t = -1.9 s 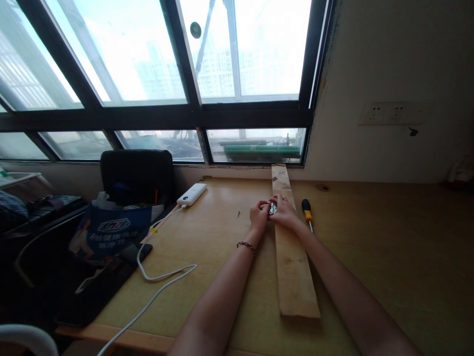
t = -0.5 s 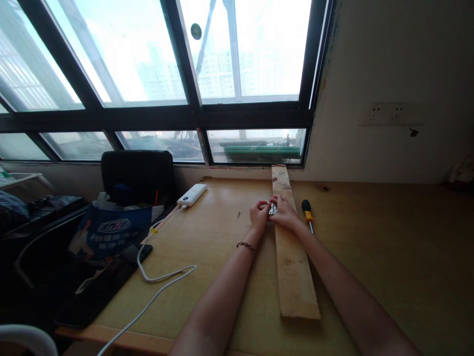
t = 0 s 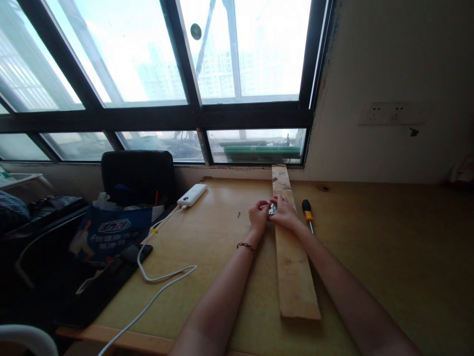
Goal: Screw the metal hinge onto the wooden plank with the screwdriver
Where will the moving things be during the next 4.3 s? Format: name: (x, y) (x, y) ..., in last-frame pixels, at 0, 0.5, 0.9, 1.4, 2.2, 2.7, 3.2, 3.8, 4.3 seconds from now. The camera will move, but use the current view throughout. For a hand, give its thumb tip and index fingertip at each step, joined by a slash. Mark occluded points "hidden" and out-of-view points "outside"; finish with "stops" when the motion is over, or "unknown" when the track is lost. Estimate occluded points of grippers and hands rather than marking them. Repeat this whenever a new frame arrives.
small wooden block: hidden hidden hidden (264, 212) (262, 213) (262, 213) (259, 211) (234, 204) (223, 213)
left hand: (270, 204)/(268, 203) (271, 205)/(271, 203) (275, 207)/(276, 205) (258, 201)/(257, 202) (243, 213)/(243, 215) (245, 210)/(243, 212) (249, 207)/(248, 215) (224, 204)/(226, 209) (213, 212)/(211, 215)

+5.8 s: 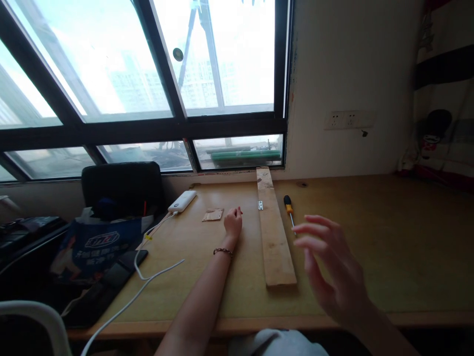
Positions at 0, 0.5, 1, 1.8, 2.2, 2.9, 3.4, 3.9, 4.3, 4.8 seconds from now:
black and yellow screwdriver: (290, 211) (290, 211) (290, 211) (289, 211) (293, 193) (276, 178) (275, 179) (272, 178) stops
left hand: (239, 208)/(242, 214) (245, 210)/(246, 219) (248, 211)/(248, 219) (256, 206)/(257, 210) (264, 205)/(265, 206) stops

